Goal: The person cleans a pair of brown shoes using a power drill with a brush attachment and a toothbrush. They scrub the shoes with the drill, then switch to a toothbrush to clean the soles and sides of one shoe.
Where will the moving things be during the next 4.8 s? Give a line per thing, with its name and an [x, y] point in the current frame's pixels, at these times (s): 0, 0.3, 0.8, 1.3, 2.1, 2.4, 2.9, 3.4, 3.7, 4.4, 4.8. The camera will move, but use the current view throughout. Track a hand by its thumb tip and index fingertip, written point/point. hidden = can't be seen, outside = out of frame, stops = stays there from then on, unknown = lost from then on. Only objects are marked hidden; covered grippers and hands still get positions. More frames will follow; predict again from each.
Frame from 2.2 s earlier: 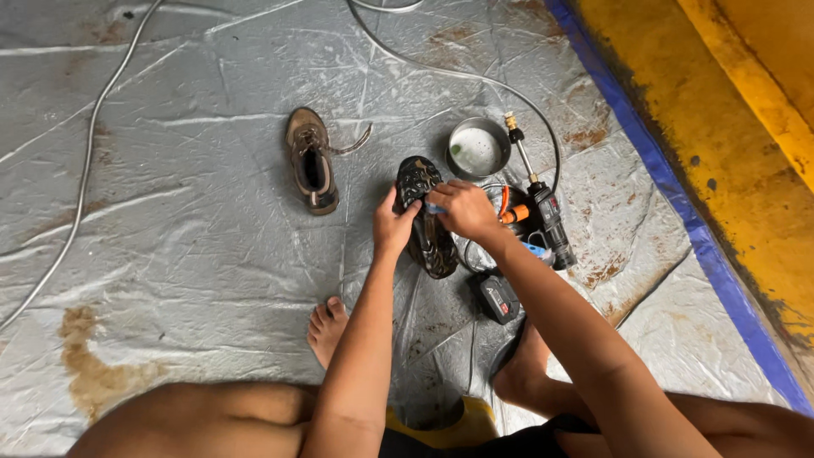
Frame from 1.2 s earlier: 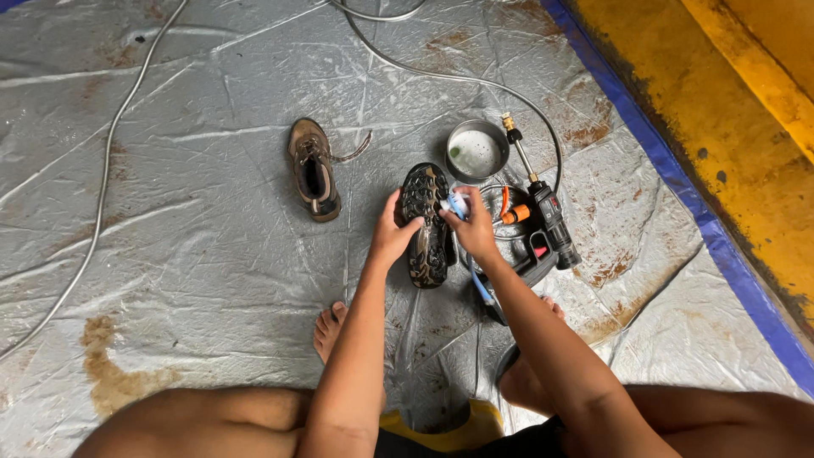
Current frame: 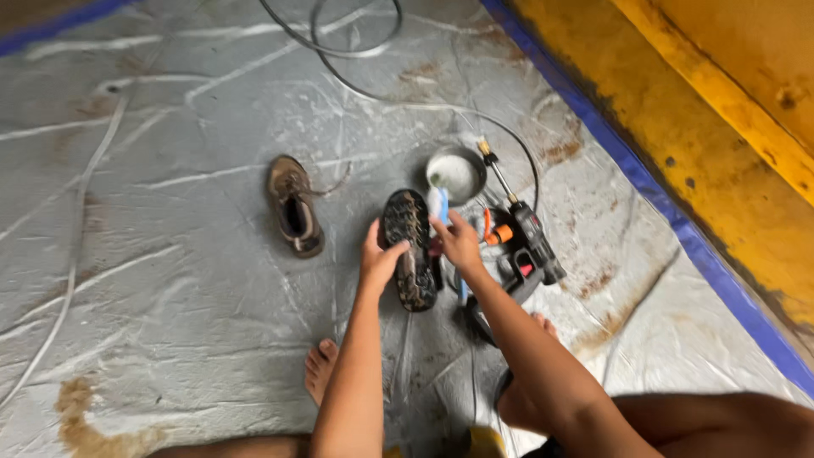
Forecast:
brown shoe with black treaded sole: [411, 249] [413, 257] [409, 242] [417, 253] [434, 251] [430, 268] [443, 267] [438, 224] [440, 220] [448, 238] [443, 240]
blue long-handled scrub brush: [449, 242] [460, 197] [460, 183] [471, 190] [519, 146] [535, 147] [524, 143] [540, 100] [546, 73] [525, 126] [549, 110]
left hand: [412, 247]/[381, 223] [413, 229]/[385, 221] [400, 210]/[382, 213] [418, 226]/[400, 207] [451, 212]/[413, 169] [448, 223]/[410, 170] [446, 215]/[419, 177] [446, 176]/[413, 138] [448, 168]/[412, 128] [450, 181]/[413, 133] [446, 185]/[409, 138]
right hand: [426, 224]/[432, 232] [457, 204]/[457, 179] [454, 191]/[458, 194] [461, 191]/[464, 186] [442, 159]/[472, 162] [450, 164]/[485, 163] [437, 161]/[480, 165] [451, 126]/[490, 130] [444, 109]/[496, 109] [428, 145]/[483, 144] [443, 137]/[500, 134]

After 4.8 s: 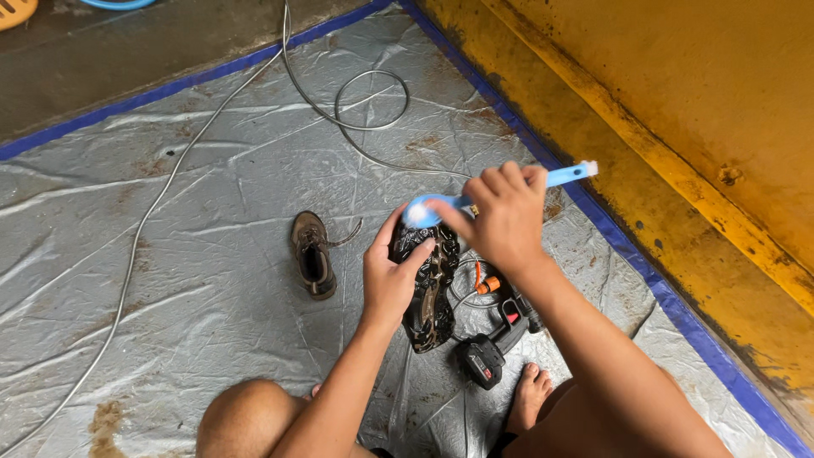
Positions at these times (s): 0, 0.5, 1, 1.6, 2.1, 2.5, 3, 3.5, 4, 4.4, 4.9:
brown shoe with black treaded sole: [429, 282] [426, 283] [421, 288] [418, 283] [413, 281] [362, 281] [361, 285] [362, 287] [404, 280] [413, 286] [415, 284]
blue long-handled scrub brush: [501, 192] [473, 211] [492, 193] [493, 190] [477, 198] [493, 183] [488, 193] [491, 197] [500, 189] [499, 185] [493, 190]
left hand: [431, 241]/[405, 204] [425, 241]/[399, 205] [424, 241]/[398, 206] [424, 244]/[395, 207] [417, 240]/[384, 206] [429, 259]/[411, 219] [430, 265]/[415, 222] [432, 264]/[416, 226] [433, 259]/[412, 218] [430, 252]/[403, 213] [417, 242]/[388, 208]
right hand: [426, 208]/[468, 207] [404, 226]/[447, 221] [415, 208]/[457, 205] [417, 206]/[462, 202] [408, 219]/[451, 213] [419, 215]/[463, 207] [419, 228]/[464, 219] [417, 221]/[464, 217] [424, 209]/[470, 206] stops

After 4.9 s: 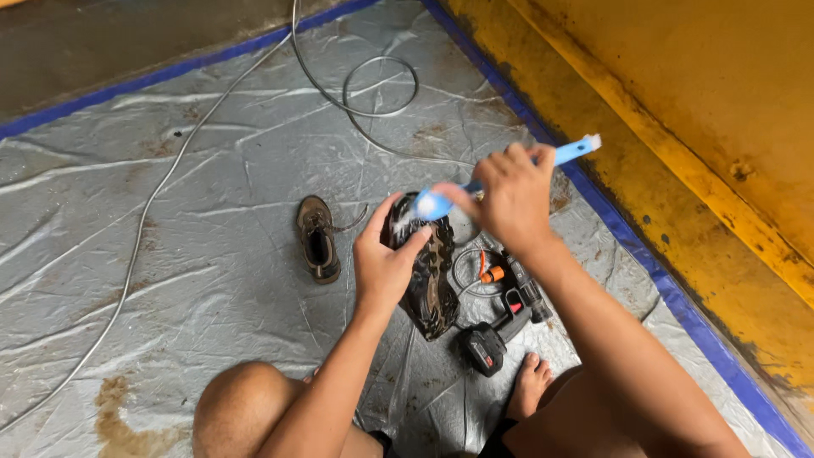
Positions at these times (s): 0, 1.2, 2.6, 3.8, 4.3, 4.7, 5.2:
brown shoe with black treaded sole: [425, 268] [425, 271] [423, 257] [432, 256] [406, 261] [406, 274] [389, 263]
blue long-handled scrub brush: [506, 176] [492, 185] [485, 197] [478, 193] [510, 185] [506, 179] [487, 183]
left hand: [428, 226]/[400, 192] [439, 239]/[416, 195] [435, 246]/[411, 207] [429, 222]/[430, 188] [392, 174]/[419, 209] [404, 171]/[421, 214] [399, 170]/[415, 211]
right hand: [436, 190]/[479, 192] [427, 200]/[469, 199] [431, 201]/[472, 208] [449, 174]/[463, 205] [447, 242]/[489, 202] [432, 242]/[478, 205] [417, 248]/[462, 214]

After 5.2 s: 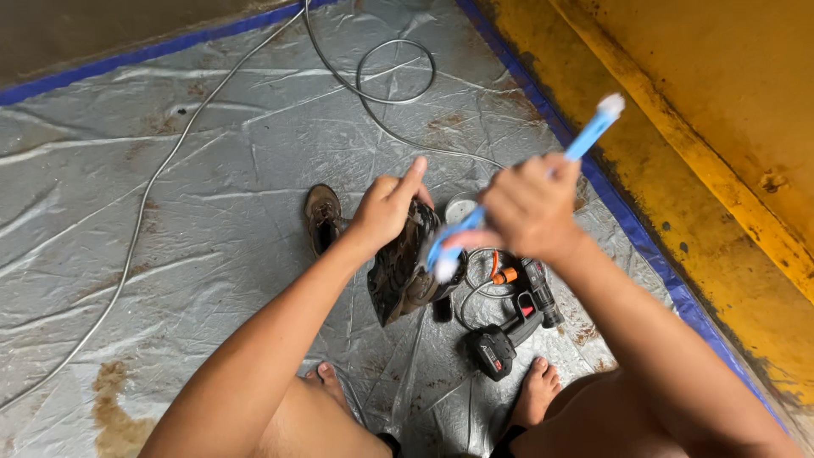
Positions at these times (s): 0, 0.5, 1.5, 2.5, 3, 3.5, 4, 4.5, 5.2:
brown shoe with black treaded sole: [407, 263] [406, 263] [417, 276] [431, 274] [460, 282] [450, 264] [440, 264] [441, 270] [445, 271]
blue long-handled scrub brush: [525, 186] [498, 214] [527, 217] [482, 224] [503, 226] [492, 211] [530, 191] [509, 202] [512, 205]
left hand: [423, 165]/[437, 209] [423, 168]/[438, 215] [447, 185]/[455, 228] [427, 190]/[440, 223] [478, 246]/[437, 207] [480, 271]/[412, 227] [475, 273]/[406, 237] stops
right hand: [444, 253]/[494, 218] [432, 280]/[480, 237] [456, 274]/[504, 240] [454, 248]/[457, 231] [461, 237]/[477, 244] [472, 202]/[483, 230] [455, 218]/[502, 209] [438, 222]/[484, 208] [443, 223]/[488, 212]

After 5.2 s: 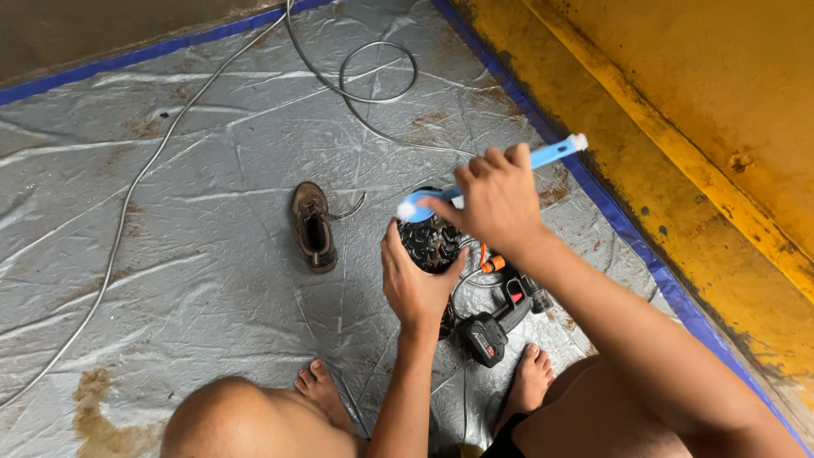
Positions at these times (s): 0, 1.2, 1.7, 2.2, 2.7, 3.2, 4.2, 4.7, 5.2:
blue long-handled scrub brush: [492, 177] [505, 168] [527, 152] [531, 155] [531, 165] [532, 145] [514, 172] [513, 173] [510, 166]
left hand: [465, 250]/[394, 219] [461, 258]/[389, 219] [454, 257]/[386, 218] [453, 258]/[387, 217] [457, 260]/[390, 220] [461, 267]/[400, 218] stops
right hand: [426, 197]/[470, 186] [435, 192]/[482, 177] [452, 193]/[500, 175] [459, 200]/[507, 178] [465, 201]/[513, 181] [461, 192]/[508, 171] [464, 214]/[505, 190] [458, 205]/[495, 188] [449, 192]/[487, 180]

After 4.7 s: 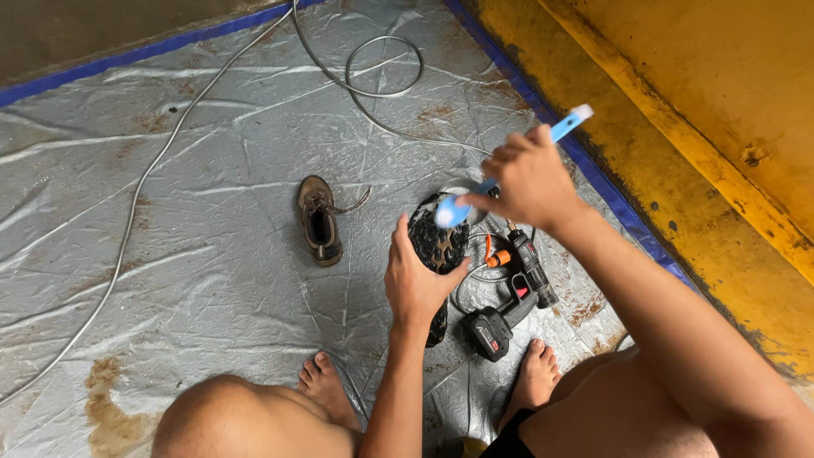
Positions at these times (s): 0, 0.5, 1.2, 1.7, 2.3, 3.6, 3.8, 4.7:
brown shoe with black treaded sole: [440, 251] [440, 247] [435, 249] [436, 250] [434, 251] [422, 258] [421, 258] [428, 265]
blue long-handled scrub brush: [514, 165] [511, 158] [518, 159] [512, 161] [503, 173] [501, 183] [511, 171] [506, 183]
left hand: [465, 263]/[406, 214] [465, 262]/[405, 219] [462, 260]/[400, 222] [461, 265]/[403, 223] [462, 263]/[401, 222] [455, 252]/[389, 223] stops
right hand: [459, 198]/[496, 180] [449, 185]/[488, 172] [450, 185]/[488, 179] [449, 197]/[489, 185] [456, 206]/[490, 186] [451, 213]/[489, 197] [457, 203]/[497, 188] [460, 213]/[497, 196]

